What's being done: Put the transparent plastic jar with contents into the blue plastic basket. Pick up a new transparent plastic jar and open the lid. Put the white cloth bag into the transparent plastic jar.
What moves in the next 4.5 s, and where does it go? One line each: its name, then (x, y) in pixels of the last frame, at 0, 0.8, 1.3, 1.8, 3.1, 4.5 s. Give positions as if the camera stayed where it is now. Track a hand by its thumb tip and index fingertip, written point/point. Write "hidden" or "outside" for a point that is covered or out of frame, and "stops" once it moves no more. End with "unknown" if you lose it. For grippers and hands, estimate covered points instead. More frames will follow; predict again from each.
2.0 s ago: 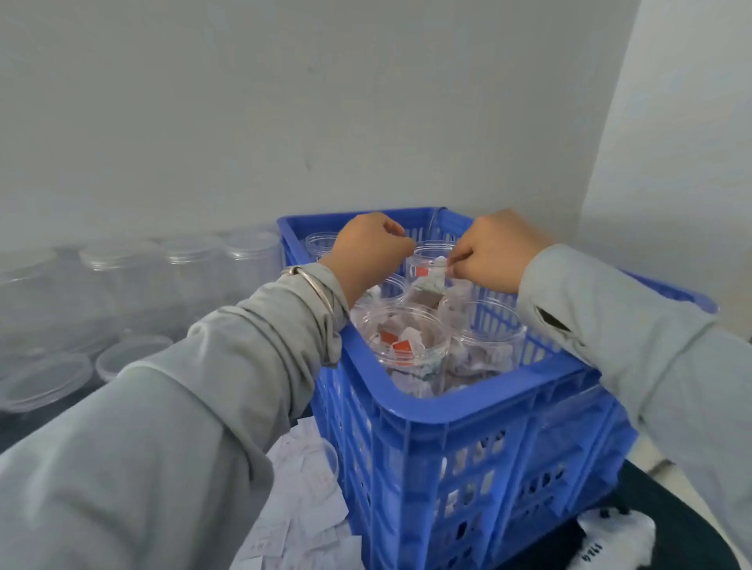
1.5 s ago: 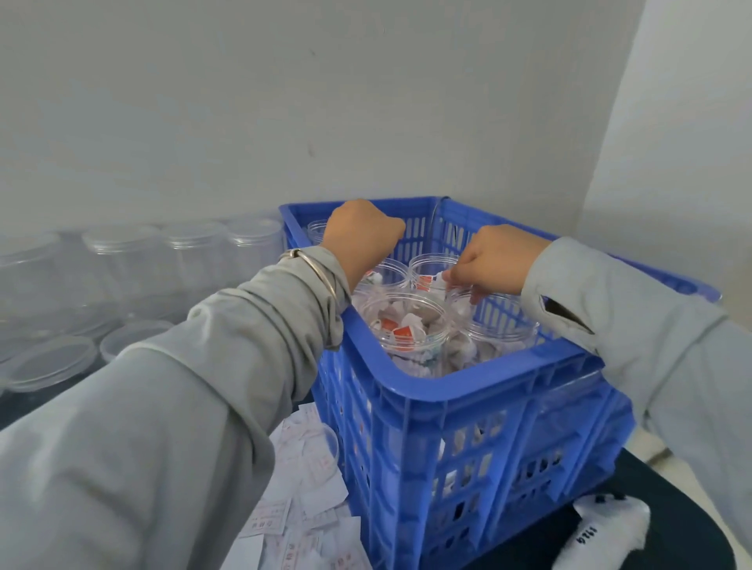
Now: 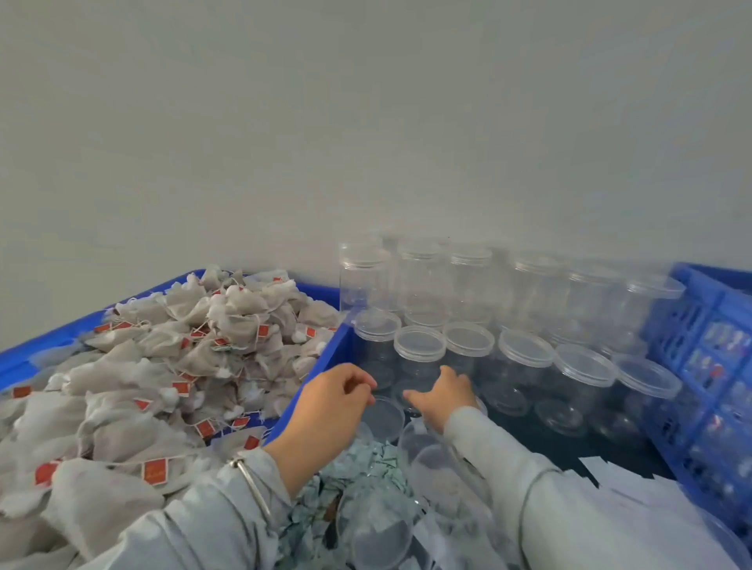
clear plastic jar: (417, 368) (405, 376) (468, 488) (504, 480) (499, 459) (394, 505)
clear plastic screw lid: (419, 343) (396, 349) (453, 453) (441, 473) hidden hidden
left hand: (357, 381)/(374, 386) (420, 403)/(390, 330) (497, 518)/(475, 404) (485, 445)/(440, 459) (249, 341)/(265, 331) (284, 328)/(284, 340)
right hand: (403, 389)/(443, 369) (378, 407)/(409, 344) (439, 543)/(448, 441) (459, 498)/(504, 441) (443, 505)/(522, 431) outside/(404, 471)

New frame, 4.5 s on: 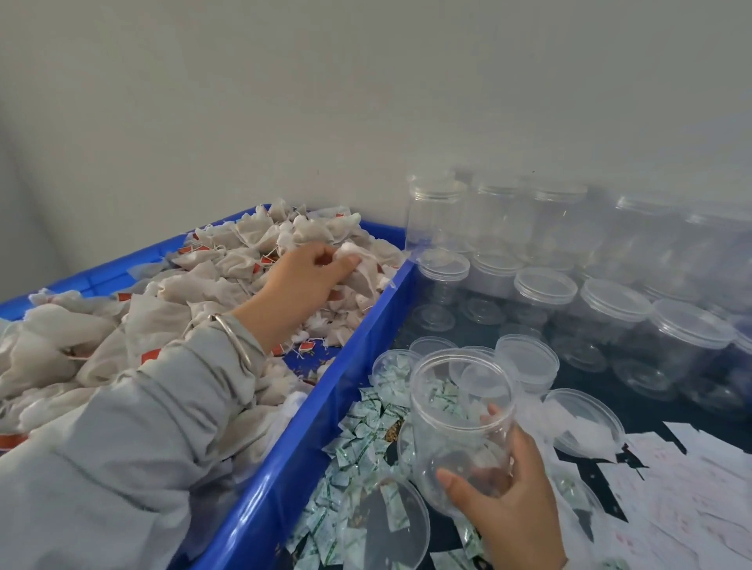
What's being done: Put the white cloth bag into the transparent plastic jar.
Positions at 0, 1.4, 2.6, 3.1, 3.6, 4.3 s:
clear plastic jar: (462, 433) (457, 431) (452, 436) (446, 434) (449, 446) (442, 437)
white cloth bag with red tag: hidden hidden (281, 288) (431, 355) (460, 479) (461, 476)
left hand: (355, 252)/(355, 265) (269, 304)/(276, 271) (282, 242)/(287, 242) (422, 311)/(434, 304) (443, 383)/(465, 380) (306, 320)/(315, 314)
right hand: (432, 512)/(476, 402) (416, 500)/(483, 405) (420, 515)/(487, 410) (412, 505)/(476, 404) (413, 503)/(467, 402) (408, 512)/(463, 405)

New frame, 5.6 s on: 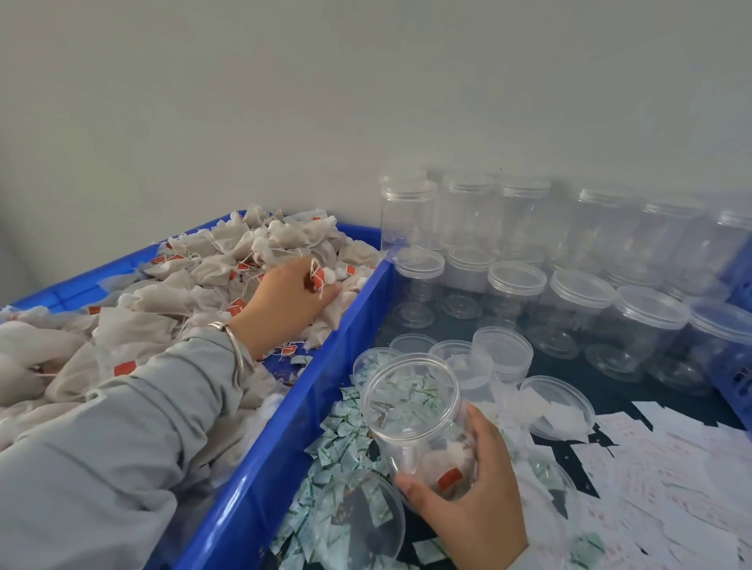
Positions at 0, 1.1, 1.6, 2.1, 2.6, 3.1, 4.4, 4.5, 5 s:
white cloth bag with red tag: (317, 294) (406, 423) (407, 445) (407, 446) (405, 446) (405, 444) (399, 451) stops
white cloth bag with red tag: hidden hidden hidden hidden (308, 345) (327, 278) (426, 419) stops
left hand: (338, 281)/(316, 292) (404, 387)/(419, 392) (325, 287)/(334, 283) (306, 371)/(319, 362) (308, 341)/(305, 343) (324, 265)/(342, 268) (371, 309)/(380, 303) (321, 283)/(329, 279) (219, 310)/(214, 304)
right hand: (387, 505)/(452, 400) (386, 492)/(444, 394) (389, 496)/(440, 398) (387, 501)/(437, 397) (386, 511)/(433, 401) (389, 501)/(438, 400) (390, 498)/(441, 399) (391, 497)/(443, 403) (398, 507)/(448, 410)

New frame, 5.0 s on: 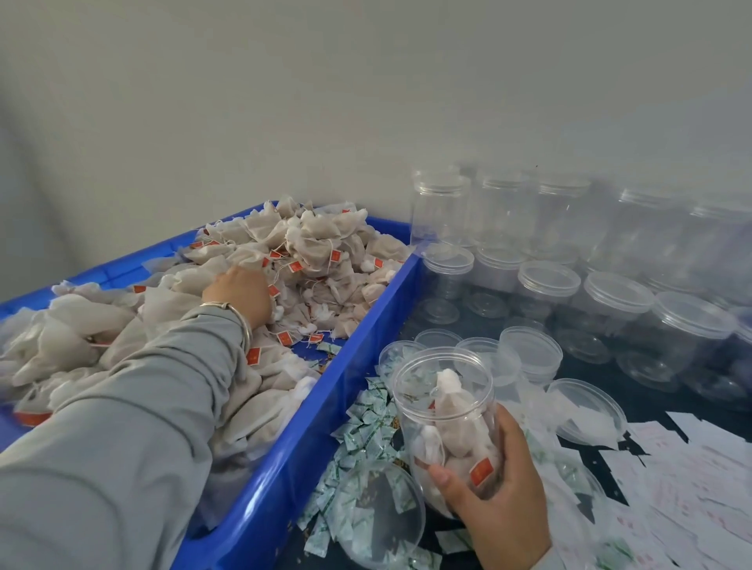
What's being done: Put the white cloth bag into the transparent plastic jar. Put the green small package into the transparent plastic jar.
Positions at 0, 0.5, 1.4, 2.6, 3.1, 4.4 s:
clear plastic jar: (450, 429) (446, 430) (445, 434) (435, 355) (447, 360) (449, 401)
white cloth bag with red tag: (474, 467) (472, 468) (468, 471) (427, 386) (438, 394) hidden
white cloth bag with red tag: (458, 414) (457, 415) (460, 430) hidden hidden hidden
white cloth bag with red tag: (249, 294) (251, 278) (425, 410) (441, 341) (452, 345) hidden
round clear plastic lid: hidden hidden hidden (446, 464) (469, 448) (484, 338)
left hand: (254, 296)/(249, 290) (250, 250)/(262, 248) (458, 381)/(473, 369) (478, 357)/(437, 304) (490, 370)/(449, 299) (497, 410)/(475, 347)
right hand: (428, 495)/(480, 404) (422, 494)/(476, 403) (411, 486)/(462, 393) (460, 452)/(463, 411) (507, 432)/(506, 395) (461, 359)/(453, 303)

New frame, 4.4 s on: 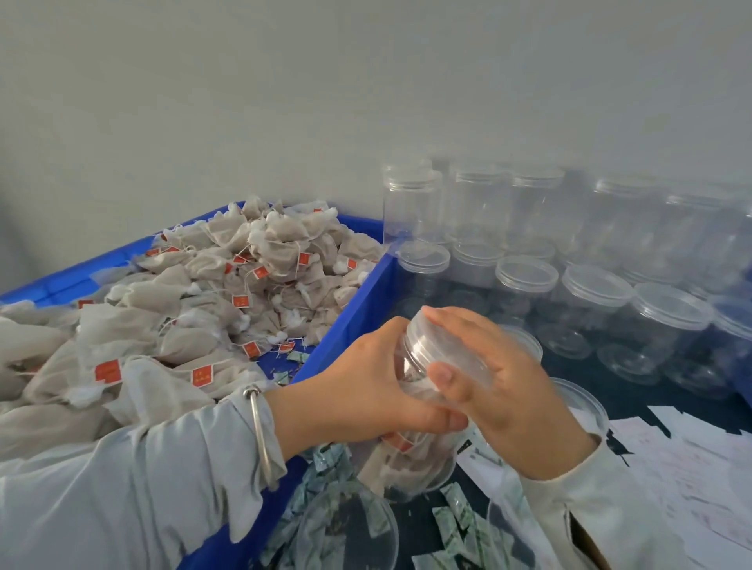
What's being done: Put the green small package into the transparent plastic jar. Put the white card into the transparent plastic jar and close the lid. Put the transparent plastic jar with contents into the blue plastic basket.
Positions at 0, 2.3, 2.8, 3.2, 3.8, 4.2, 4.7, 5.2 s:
clear plastic jar: (417, 417) (469, 436) outside hidden hidden outside (485, 380) (488, 410)
white cloth bag with red tag: hidden (472, 495) outside hidden outside outside (474, 430) (471, 463)
white cloth bag with red tag: hidden (459, 392) outside hidden hidden hidden hidden hidden
white card: hidden hidden hidden hidden hidden hidden (665, 497) (646, 347)
left hand: (467, 428)/(447, 353) (511, 432)/(506, 373) outside outside unknown
right hand: (422, 377)/(416, 310) (614, 427)/(596, 335) outside unknown

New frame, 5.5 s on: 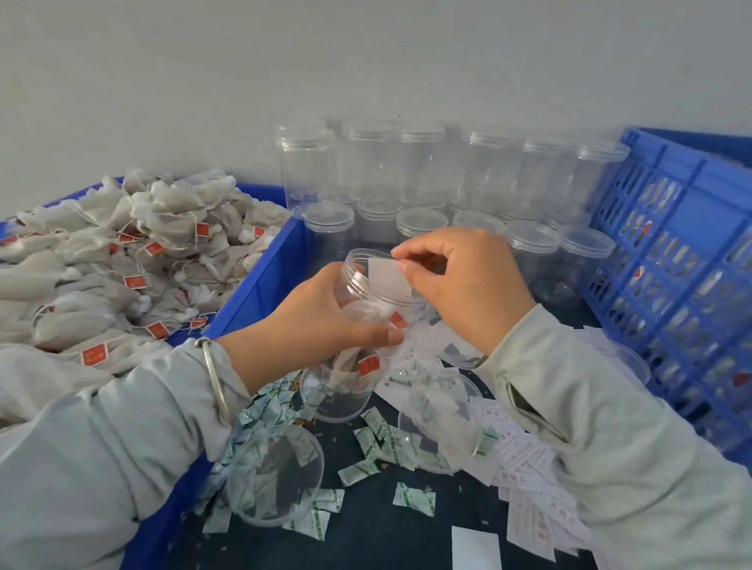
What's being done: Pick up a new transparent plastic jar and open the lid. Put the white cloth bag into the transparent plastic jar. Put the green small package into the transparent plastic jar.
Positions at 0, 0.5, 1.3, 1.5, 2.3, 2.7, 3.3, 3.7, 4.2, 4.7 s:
clear plastic jar: (370, 323) (339, 299) (387, 312) (401, 315) outside outside outside outside hidden hidden
white cloth bag with red tag: (361, 367) (342, 332) hidden hidden hidden hidden hidden hidden hidden hidden
small green packet: hidden (369, 442) (427, 235) (383, 293) hidden hidden hidden hidden hidden hidden
left hand: (405, 336)/(375, 275) (381, 288)/(342, 268) (407, 350)/(386, 260) (422, 367)/(404, 270) outside outside outside/(751, 165) outside (603, 177)/(599, 159) (291, 282)/(306, 265)
right hand: (400, 259)/(387, 249) (351, 434)/(377, 426) (431, 230)/(429, 230) (438, 259)/(416, 249) outside outside outside outside (645, 126)/(640, 150) (416, 277)/(425, 261)

